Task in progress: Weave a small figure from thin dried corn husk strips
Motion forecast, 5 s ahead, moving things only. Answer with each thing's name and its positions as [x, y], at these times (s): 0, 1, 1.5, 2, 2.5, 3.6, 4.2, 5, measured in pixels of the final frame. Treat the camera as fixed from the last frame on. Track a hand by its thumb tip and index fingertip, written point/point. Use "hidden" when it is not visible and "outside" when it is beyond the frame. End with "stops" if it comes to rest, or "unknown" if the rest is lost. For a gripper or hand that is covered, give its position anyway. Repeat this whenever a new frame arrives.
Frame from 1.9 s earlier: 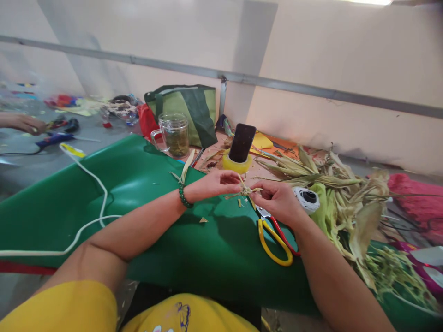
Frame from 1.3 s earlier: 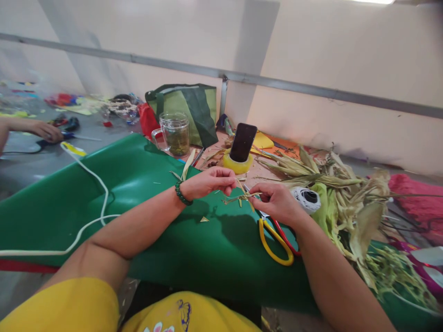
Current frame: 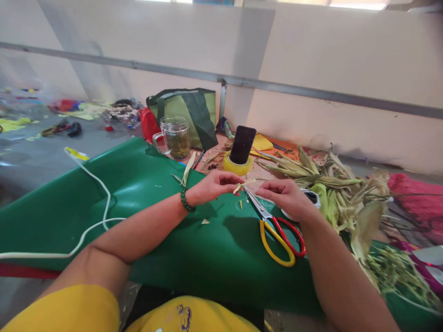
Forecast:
small woven corn husk figure: [242, 186] [249, 195] [245, 202] [244, 196] stops
left hand: [244, 191]/[245, 185] [250, 199]/[251, 195] [240, 204]/[249, 200] [243, 201]/[243, 195] [243, 202]/[243, 196] [246, 195]/[241, 198] [251, 195]/[239, 196] [249, 194]/[239, 185]
right hand: [254, 192]/[256, 199] [251, 195]/[251, 196] [256, 191]/[254, 195] [248, 204]/[249, 211] [246, 196]/[250, 199] [250, 195]/[251, 201] [249, 188]/[252, 196] [247, 189]/[252, 194]

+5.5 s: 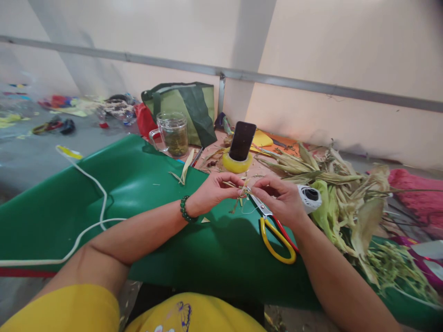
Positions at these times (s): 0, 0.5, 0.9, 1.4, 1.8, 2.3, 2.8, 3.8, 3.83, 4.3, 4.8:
small woven corn husk figure: [245, 191] [243, 191] [244, 190] [244, 189] [242, 195] [237, 189] [228, 181] [238, 184] [239, 184] [253, 197] [257, 210]
scissors with yellow and red handles: [271, 225] [271, 225] [271, 225] [271, 225] [271, 225] [271, 225] [265, 221] [347, 318] [349, 318] [291, 310] [288, 304]
left hand: [250, 195]/[243, 188] [250, 196]/[241, 188] [250, 196]/[240, 190] [249, 196]/[240, 190] [249, 199]/[241, 195] [244, 187]/[236, 186] [234, 178]/[229, 178] [243, 182]/[235, 178] [244, 183]/[236, 179] [250, 199]/[248, 198] [246, 210]/[254, 215]
right hand: [251, 188]/[253, 192] [241, 196]/[242, 189] [250, 190]/[250, 194] [250, 191]/[248, 189] [245, 193]/[246, 201] [254, 188]/[261, 201] [278, 233]/[274, 225] outside/[298, 289] outside/[298, 289] outside/[250, 282] outside/[255, 283]

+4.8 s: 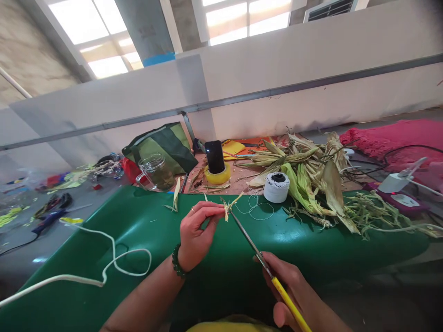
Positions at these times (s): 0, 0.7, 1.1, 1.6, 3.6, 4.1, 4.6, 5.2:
small woven corn husk figure: [228, 208] [226, 208] [226, 209] [229, 216] [224, 210] [233, 215] [232, 218] [227, 228]
scissors with yellow and red handles: [269, 273] [272, 269] [271, 268] [272, 259] [275, 272] [269, 266] [285, 261] [284, 266]
left hand: [220, 212]/[226, 213] [218, 213]/[224, 215] [218, 214]/[224, 216] [222, 219]/[227, 223] [225, 214]/[224, 212] [229, 223]/[237, 221] [228, 221]/[230, 220] [230, 226]/[228, 228]
right hand: [269, 324]/[255, 274] [258, 298]/[265, 256] [255, 305]/[265, 259] [262, 294]/[268, 246] [311, 318]/[253, 272] [271, 320]/[265, 275] [291, 298]/[268, 263] [297, 327]/[275, 269]

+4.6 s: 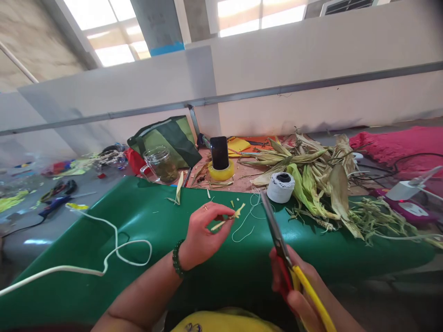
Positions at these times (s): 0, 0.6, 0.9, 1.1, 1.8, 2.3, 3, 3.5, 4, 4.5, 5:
small woven corn husk figure: [235, 214] [230, 224] [235, 228] [234, 229] [232, 236] [232, 239] [225, 211] [213, 182] [222, 177] [226, 172] [218, 184]
scissors with yellow and red handles: [286, 260] [287, 265] [281, 266] [282, 265] [283, 275] [282, 277] [281, 240] [267, 220] stops
left hand: [232, 217]/[234, 216] [233, 222]/[230, 224] [239, 227]/[232, 225] [239, 228]/[231, 225] [236, 235]/[238, 233] [236, 239]/[240, 237] [227, 216]/[227, 210] [213, 185]/[212, 180] [221, 185]/[225, 186] [218, 193]/[221, 196] [222, 190]/[220, 190]
right hand: [291, 296]/[268, 261] [296, 324]/[275, 267] [281, 308]/[279, 277] [283, 302]/[279, 280] [318, 311]/[272, 287] [305, 308]/[278, 297] [278, 244]/[280, 237] [242, 195]/[239, 192] [221, 172]/[228, 178] [225, 171]/[233, 177] [217, 185]/[223, 186]

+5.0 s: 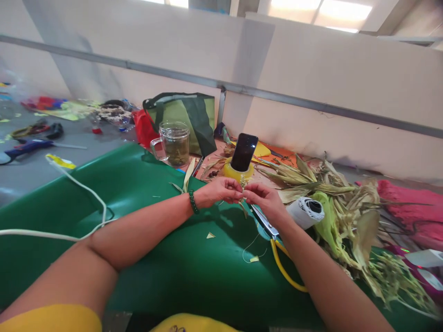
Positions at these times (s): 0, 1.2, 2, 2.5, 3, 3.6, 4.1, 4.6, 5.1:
small woven corn husk figure: [243, 189] [244, 191] [245, 188] [248, 189] [248, 189] [248, 191] [250, 193] [251, 195] [251, 198]
left hand: [248, 198]/[241, 195] [243, 197]/[240, 195] [244, 199]/[238, 198] [242, 200]/[236, 198] [245, 205]/[240, 205] [243, 205]/[240, 206] [243, 204]/[247, 205] [240, 203]/[249, 207] unknown
right hand: [244, 191]/[246, 192] [241, 196]/[245, 202] [242, 195]/[246, 197] [249, 194]/[252, 183] [243, 198]/[244, 190] [248, 198]/[246, 187] [251, 201]/[245, 183] [252, 203]/[242, 183] [250, 205]/[240, 182]

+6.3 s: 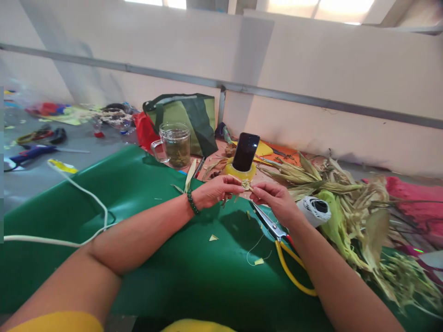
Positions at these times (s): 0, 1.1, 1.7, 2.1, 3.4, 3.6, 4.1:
small woven corn husk figure: [246, 186] [244, 190] [244, 191] [242, 191] [241, 209] [238, 207] [236, 212]
left hand: [248, 191]/[244, 187] [251, 196]/[244, 196] [251, 198]/[244, 201] [251, 193]/[241, 198] [250, 200]/[247, 202] [250, 199]/[245, 201] [253, 203]/[245, 202]
right hand: [253, 189]/[250, 192] [248, 200]/[250, 201] [248, 197]/[250, 193] [244, 201]/[247, 197] [248, 193]/[249, 201] [249, 194]/[249, 199] [246, 198]/[251, 202]

